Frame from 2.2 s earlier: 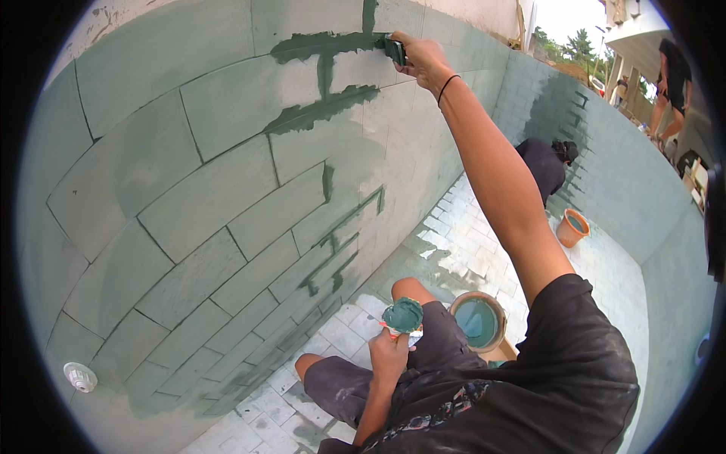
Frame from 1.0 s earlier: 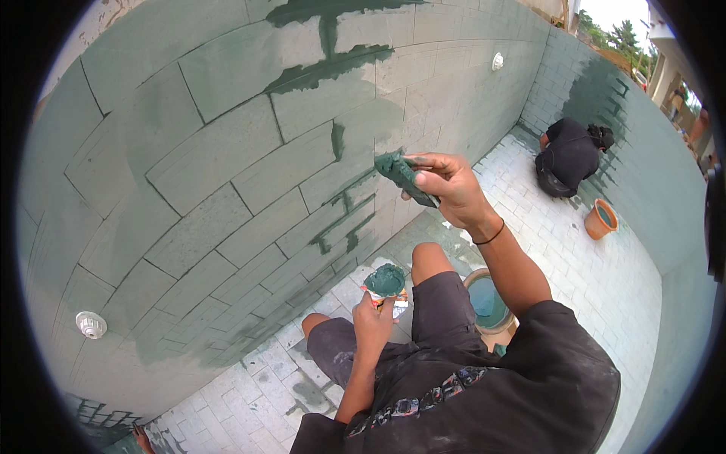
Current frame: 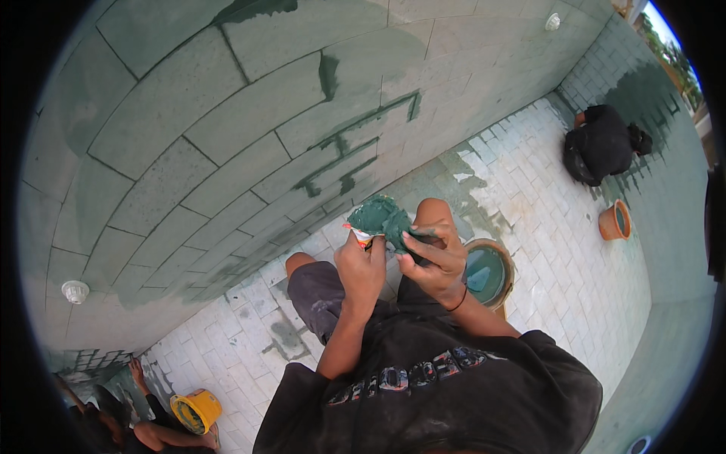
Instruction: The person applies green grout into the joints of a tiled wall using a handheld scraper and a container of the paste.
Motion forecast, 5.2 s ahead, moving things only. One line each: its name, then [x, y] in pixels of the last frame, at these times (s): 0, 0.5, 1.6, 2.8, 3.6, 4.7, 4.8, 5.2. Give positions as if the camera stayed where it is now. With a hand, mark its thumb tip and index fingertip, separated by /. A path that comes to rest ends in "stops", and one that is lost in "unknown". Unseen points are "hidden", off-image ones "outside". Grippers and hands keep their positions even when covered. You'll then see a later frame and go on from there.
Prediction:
dark rubber grout scraper: [411, 238] [432, 238] [416, 217] outside outside outside outside outside
small cup of green grout: [371, 220] [387, 228] [355, 261] [355, 234] [359, 229] [375, 219] stops
left hand: [374, 234]/[374, 229] [382, 244]/[370, 232] [357, 270]/[349, 266] [367, 238]/[364, 232] [369, 235]/[367, 228] [384, 226]/[382, 219] stops
right hand: [402, 255]/[402, 236] [429, 250]/[422, 229] [432, 209]/[403, 206] outside outside outside outside outside

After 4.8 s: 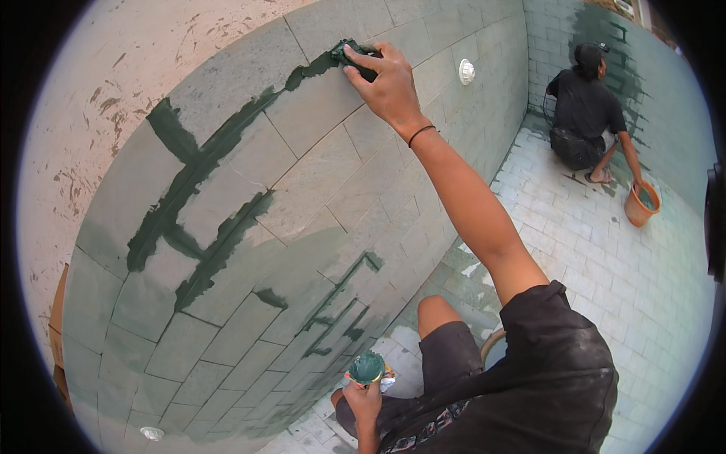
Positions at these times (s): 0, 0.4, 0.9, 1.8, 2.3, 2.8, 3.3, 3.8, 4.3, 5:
dark rubber grout scraper: [363, 61] [373, 51] [367, 56] [383, 46] [382, 52] [369, 56] [336, 73] [295, 104] [332, 22] [309, 20]
small cup of green grout: [368, 370] [368, 372] [369, 373] [372, 371] [372, 372] [369, 378] [373, 383] [377, 388] [364, 389] [373, 379]
left hand: [376, 374]/[374, 368] [377, 375]/[373, 370] [378, 376]/[375, 370] [379, 376]/[377, 370] [379, 378]/[377, 372] [377, 383]/[375, 376] [378, 390]/[377, 383] [383, 394]/[380, 387] [373, 391]/[370, 386] [380, 382]/[378, 378]
right hand: [349, 70]/[344, 53] [362, 58]/[362, 41] [358, 64]/[359, 47] [372, 54]/[372, 38] [371, 38]/[378, 49] [351, 41]/[364, 51] [317, 56]/[332, 66] [280, 93]/[298, 95] [332, 36]/[316, 13] [326, 27]/[297, 15]

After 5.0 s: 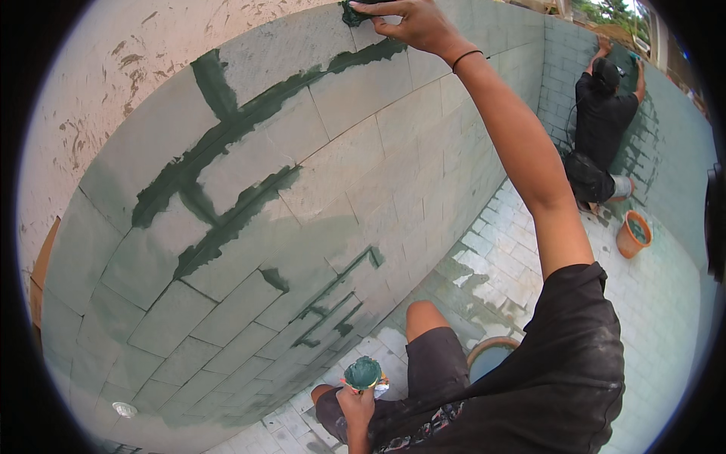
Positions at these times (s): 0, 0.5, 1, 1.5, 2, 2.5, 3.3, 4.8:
dark rubber grout scraper: [361, 11] [363, 17] [367, 20] [382, 35] [387, 38] [375, 18] [368, 45] [382, 259]
right hand: [375, 21]/[351, 4] [372, 26]/[349, 8] [382, 32]/[360, 18] [389, 46]/[370, 30] [390, 52]/[371, 39] [369, 24]/[366, 6] [361, 54]/[364, 38] [388, 264]/[375, 242]

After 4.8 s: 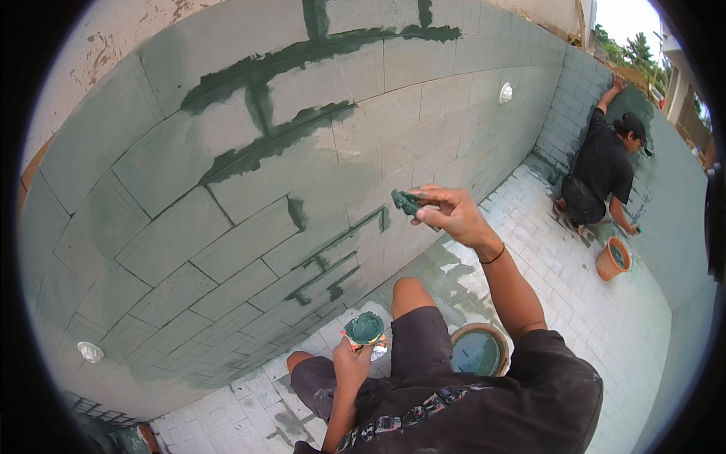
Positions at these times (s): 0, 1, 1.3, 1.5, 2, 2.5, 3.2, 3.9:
dark rubber grout scraper: [413, 208] [405, 295] [384, 313] [382, 325] [399, 307] [379, 320] [416, 309] [393, 321]
small cup of green grout: [365, 331] [360, 317] [364, 318] [355, 319] [357, 317] [356, 315] [364, 318] [380, 324]
left hand: [373, 339]/[367, 333] [366, 327]/[355, 322] [368, 329]/[360, 327] [362, 328]/[356, 324] [363, 327]/[357, 325] [363, 324]/[358, 320] [362, 332]/[350, 321] [382, 338]/[369, 331]
right hand: [420, 211]/[408, 192] [404, 309]/[394, 290] [381, 331]/[383, 309] [380, 340]/[383, 320] [415, 300]/[392, 299] [379, 336]/[380, 318] [421, 319]/[406, 301] [398, 326]/[393, 316]

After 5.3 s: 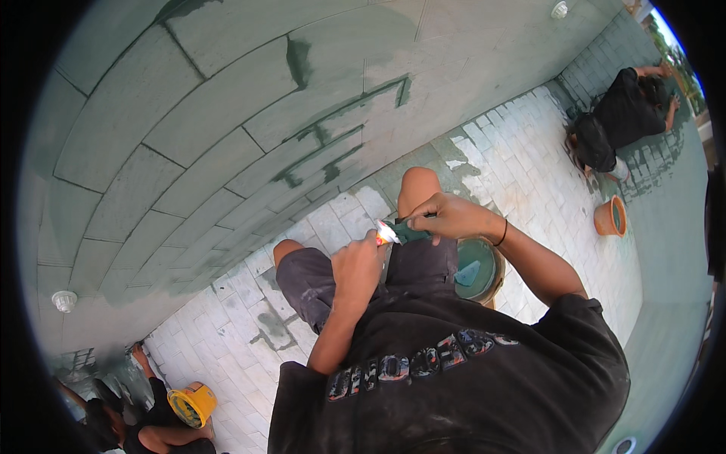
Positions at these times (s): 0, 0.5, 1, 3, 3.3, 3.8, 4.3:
dark rubber grout scraper: [413, 229] [435, 163] outside outside outside outside outside
small cup of green grout: [387, 233] [376, 225] [360, 226] [374, 227] [374, 227] [377, 225] [374, 234]
left hand: [386, 245]/[370, 241] [377, 236]/[361, 233] [368, 233]/[361, 225] [381, 234]/[376, 226] [379, 236]/[375, 229] [384, 235]/[379, 224] [380, 241]/[376, 234]
right hand: [412, 224]/[411, 228] [448, 155]/[428, 149] outside outside outside outside outside

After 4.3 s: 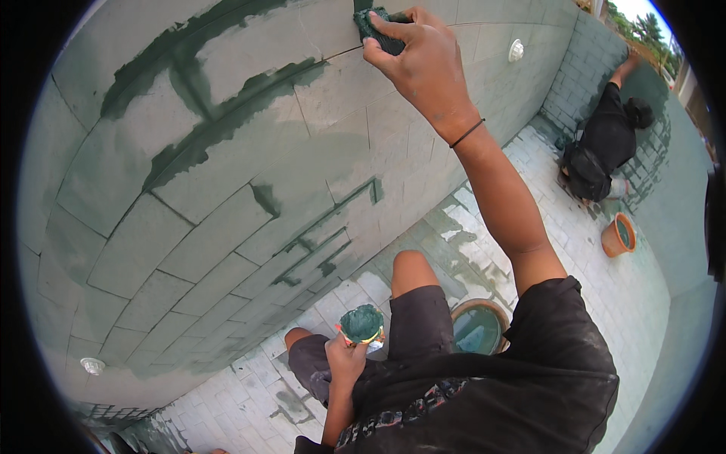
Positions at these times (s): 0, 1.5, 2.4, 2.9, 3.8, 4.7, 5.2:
dark rubber grout scraper: [381, 31] [360, 79] [373, 60] [372, 64] [382, 71] [344, 62] [391, 46]
small cup of green grout: [362, 326] [356, 336] [358, 336] [359, 337] [364, 338] [358, 340] [356, 338]
left hand: [367, 332]/[363, 325] [359, 343]/[356, 336] [360, 344]/[357, 335] [362, 346]/[359, 338] [369, 347]/[361, 342] [363, 348]/[356, 340] [362, 345]/[357, 340]
right hand: [370, 42]/[376, 20] [346, 90]/[346, 62] [359, 73]/[361, 47] [361, 72]/[366, 48] [374, 79]/[377, 59] [357, 82]/[330, 69] [399, 65]/[378, 50]

